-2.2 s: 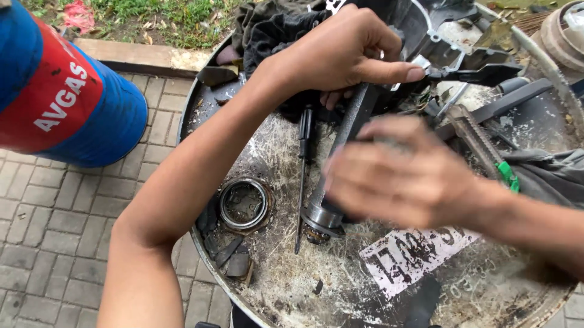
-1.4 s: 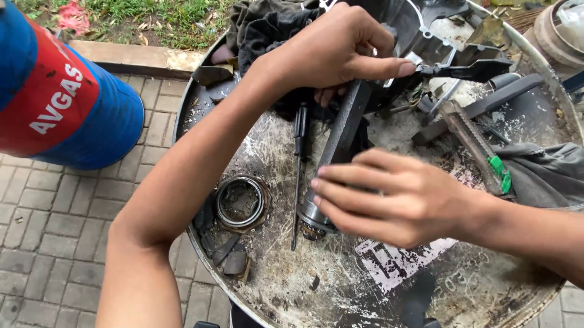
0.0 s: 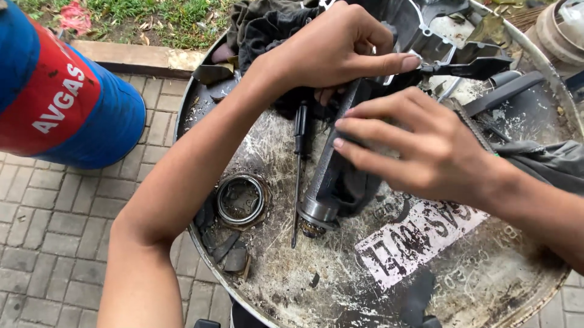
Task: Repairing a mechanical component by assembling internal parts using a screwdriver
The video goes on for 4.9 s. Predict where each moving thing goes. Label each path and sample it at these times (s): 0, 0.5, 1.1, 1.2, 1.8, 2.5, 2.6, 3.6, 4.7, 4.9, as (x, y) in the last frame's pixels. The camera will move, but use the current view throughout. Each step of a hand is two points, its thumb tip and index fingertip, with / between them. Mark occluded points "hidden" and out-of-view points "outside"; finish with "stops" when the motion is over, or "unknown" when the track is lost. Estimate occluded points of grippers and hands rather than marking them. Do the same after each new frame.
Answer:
left hand: (418, 63)/(350, 54) (415, 63)/(352, 57) (413, 61)/(353, 59) (413, 60)/(353, 58) (412, 59)/(355, 55) (417, 78)/(370, 62) (416, 90)/(380, 71) (409, 102)/(387, 75) (415, 96)/(362, 60) (416, 98)/(362, 61)
right hand: (342, 156)/(335, 152) (333, 184)/(328, 188) (348, 165)/(340, 162) (348, 166)/(339, 160) (345, 175)/(329, 170) (343, 176)/(329, 171) (344, 177)/(328, 169) (352, 165)/(335, 160) (323, 188)/(318, 178) (322, 191)/(318, 180)

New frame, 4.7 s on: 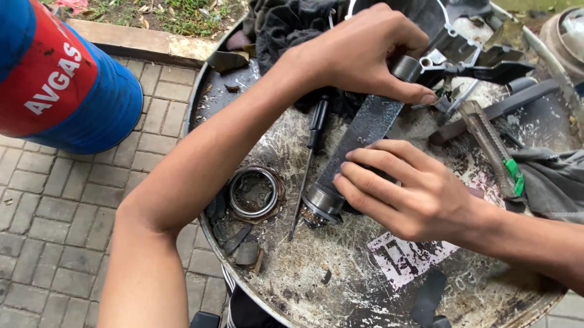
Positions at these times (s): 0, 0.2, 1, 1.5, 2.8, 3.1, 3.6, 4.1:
right hand: (347, 185)/(340, 174) (345, 188)/(340, 177) (338, 169)/(339, 170) (336, 182)/(336, 180) (351, 165)/(345, 166) (359, 161)/(351, 162) (371, 182)/(354, 172) (370, 187)/(352, 178)

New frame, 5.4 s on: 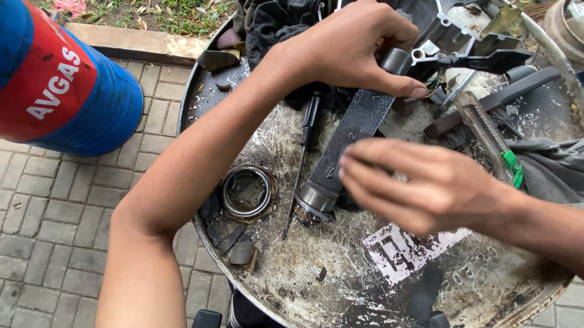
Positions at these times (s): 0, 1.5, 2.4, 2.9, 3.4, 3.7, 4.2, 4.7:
small piece of grey sandpaper: hidden hidden (362, 165) (367, 163) (405, 105) (378, 127) (366, 130) (367, 128)
left hand: (428, 93)/(376, 52) (423, 96)/(386, 51) (359, 122)/(330, 119) (359, 124)/(333, 114) (360, 124)/(339, 122) (350, 120)/(341, 120) (347, 122)/(334, 120) (346, 122)/(339, 120)
right hand: (352, 186)/(341, 181) (368, 168)/(357, 162) (378, 178)/(360, 174) (381, 170)/(364, 175) (408, 122)/(403, 113) (391, 132)/(382, 124) (380, 135)/(369, 134) (379, 130)/(370, 128)

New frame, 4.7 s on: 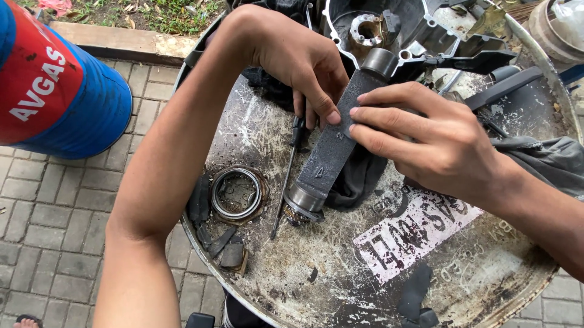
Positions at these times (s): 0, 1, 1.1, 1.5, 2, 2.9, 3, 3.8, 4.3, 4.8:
small piece of grey sandpaper: (353, 130) hidden hidden hidden hidden (359, 152) (354, 167) (357, 153) stops
right hand: (364, 133)/(357, 130) (361, 136)/(354, 130) (359, 136)/(353, 129) (353, 137)/(351, 131) (339, 183)/(329, 181) (343, 180)/(331, 174) (340, 183)/(329, 181) (345, 179)/(329, 170) stops

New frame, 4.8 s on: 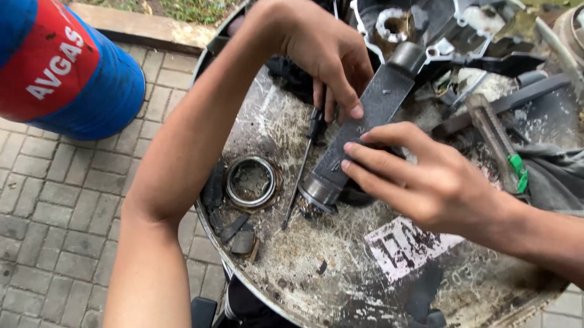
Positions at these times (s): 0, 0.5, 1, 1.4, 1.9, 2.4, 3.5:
small piece of grey sandpaper: (381, 149) (379, 159) (377, 168) (373, 172) (368, 178) hidden (366, 167)
left hand: (359, 118)/(349, 114) (359, 119)/(345, 112) (358, 119)/(348, 112) (359, 119)/(347, 112) (360, 117)/(346, 111) (360, 119)/(346, 111) (341, 118)/(301, 123)
right hand: (364, 174)/(347, 168) (360, 175)/(348, 169) (367, 174)/(351, 172) (362, 177)/(350, 171) (364, 175)/(350, 173) (369, 180)/(353, 173) (381, 167)/(354, 177)

